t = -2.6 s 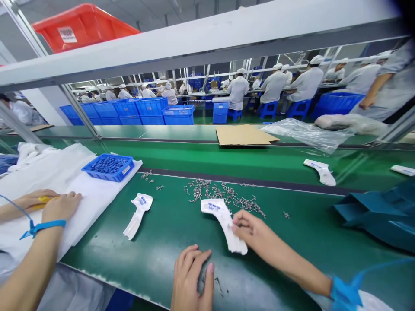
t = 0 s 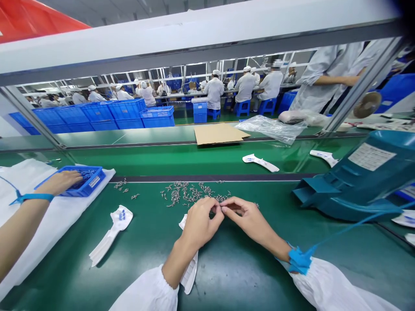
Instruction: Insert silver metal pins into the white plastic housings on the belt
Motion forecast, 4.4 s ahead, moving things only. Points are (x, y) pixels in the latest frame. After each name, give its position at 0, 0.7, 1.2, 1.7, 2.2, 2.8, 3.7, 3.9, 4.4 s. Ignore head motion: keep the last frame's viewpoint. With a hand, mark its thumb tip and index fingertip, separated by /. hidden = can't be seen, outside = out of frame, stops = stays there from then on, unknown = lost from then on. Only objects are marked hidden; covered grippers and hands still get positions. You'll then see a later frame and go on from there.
left hand: (219, 209)/(221, 214) (218, 202)/(221, 214) (219, 206)/(223, 209) (219, 205)/(218, 215) (219, 201)/(216, 221) (220, 206)/(222, 213) (235, 188)/(236, 188) (243, 186)/(246, 189) (349, 145)/(338, 151)
right hand: (222, 209)/(219, 208) (225, 207)/(222, 210) (227, 207)/(225, 209) (225, 207)/(224, 209) (228, 213)/(225, 215) (226, 212)/(226, 215) (247, 189)/(244, 191) (256, 187)/(253, 190) (373, 144)/(366, 148)

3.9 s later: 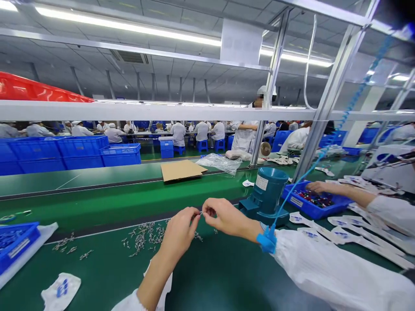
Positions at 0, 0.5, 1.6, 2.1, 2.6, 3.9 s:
white plastic housing: (164, 287) hidden hidden (161, 289) hidden (146, 303)
left hand: (198, 216)/(202, 218) (245, 180)/(244, 183) unknown
right hand: (207, 215)/(206, 217) (252, 178)/(251, 181) (218, 234)/(212, 227) (189, 218)/(189, 218) (193, 242)/(192, 247) outside

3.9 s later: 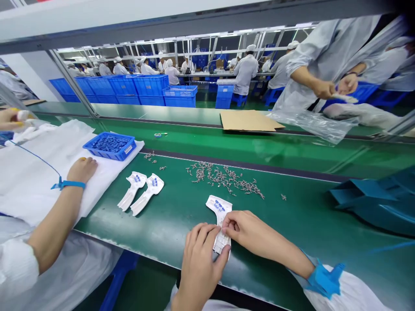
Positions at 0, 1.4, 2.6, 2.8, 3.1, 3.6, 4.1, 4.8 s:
white plastic housing: (222, 221) (254, 152) (376, 155) stops
white plastic housing: (148, 194) (150, 189) hidden hidden (240, 233) (240, 233) (239, 228) (237, 226)
left hand: (222, 246)/(222, 230) (154, 206)/(151, 195) unknown
right hand: (224, 228)/(226, 234) (253, 157)/(252, 157) (240, 169)/(241, 167) (244, 176)/(240, 176) (237, 220)/(230, 211) (232, 223)/(233, 228) (238, 234)/(243, 244) (239, 240)/(246, 247)

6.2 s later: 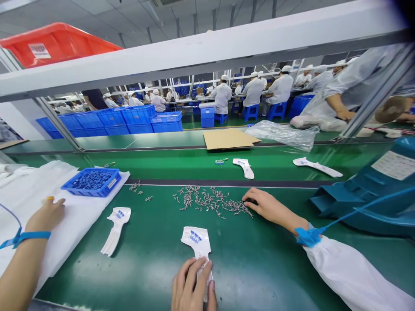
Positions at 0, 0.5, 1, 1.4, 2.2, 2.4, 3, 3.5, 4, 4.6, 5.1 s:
white plastic housing: (200, 251) (207, 258) (205, 257) (205, 257) (203, 264) (203, 263) (202, 257) (212, 210) (230, 165) (288, 178) (288, 178)
white plastic housing: (116, 229) (116, 229) (116, 229) (116, 229) (116, 229) (116, 229) (116, 229) (116, 229) (128, 229) (206, 252) (214, 259)
left hand: (202, 278)/(209, 264) (207, 280)/(212, 266) (210, 271)/(215, 267) (213, 282)/(218, 284) (215, 297)/(206, 259) (214, 297)/(206, 260) (211, 288)/(204, 255) (169, 261)/(165, 239) (134, 230)/(131, 220) (210, 295)/(217, 275) (228, 222)/(230, 217)
right hand: (247, 202)/(243, 202) (239, 216)/(235, 215) (211, 260)/(212, 265) (215, 276)/(222, 284) (208, 266)/(215, 276) (210, 267)/(215, 274) (211, 271)/(218, 267) (222, 211)/(229, 209) (235, 171)/(232, 169) (236, 196)/(234, 197) (232, 217)/(232, 216)

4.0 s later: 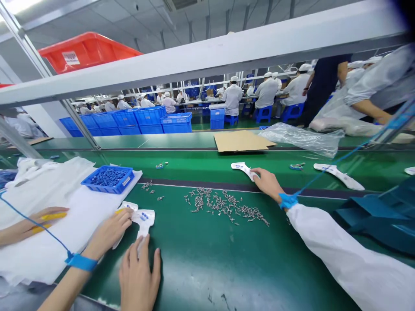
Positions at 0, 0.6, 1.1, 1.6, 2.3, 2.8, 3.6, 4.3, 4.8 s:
white plastic housing: (245, 169) (370, 182) stops
white plastic housing: (143, 227) (221, 258) (233, 267) (233, 267) (233, 267) (233, 267) (233, 267) (218, 260) (213, 261)
left hand: (147, 228)/(145, 218) (223, 304)/(231, 283) (245, 230)/(246, 224) (244, 226)/(245, 225) (245, 226)/(246, 215) (244, 225)/(246, 225) (223, 259)/(227, 256) (230, 290)/(221, 261) (232, 291)/(221, 263)
right hand: (249, 176)/(246, 174) (251, 202)/(248, 203) (249, 224)/(248, 223) (249, 226)/(244, 214) (255, 224)/(249, 214) (257, 223)/(252, 215) (229, 248)/(228, 255) (221, 262)/(230, 274) (220, 264)/(230, 276)

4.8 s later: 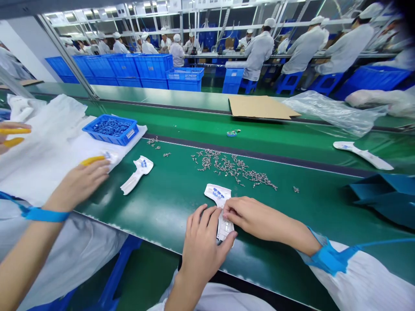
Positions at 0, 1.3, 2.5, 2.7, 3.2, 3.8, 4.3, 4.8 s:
white plastic housing: (222, 208) (236, 139) (305, 126) stops
white plastic housing: (137, 175) (160, 185) (225, 206) (225, 204) (225, 204) (223, 208) (223, 208) (220, 202)
left hand: (230, 232)/(224, 211) (163, 205)/(161, 192) (222, 227)/(229, 217) (229, 221)/(238, 217) (225, 223)/(232, 217) (226, 233)/(224, 212) (225, 233)/(223, 212) (220, 226)/(217, 208)
right hand: (223, 212)/(230, 222) (239, 145)/(239, 145) (242, 198)/(242, 205) (235, 213)/(238, 222) (232, 212)/(233, 219) (226, 212)/(228, 220) (225, 212)/(227, 215) (226, 211)/(224, 202)

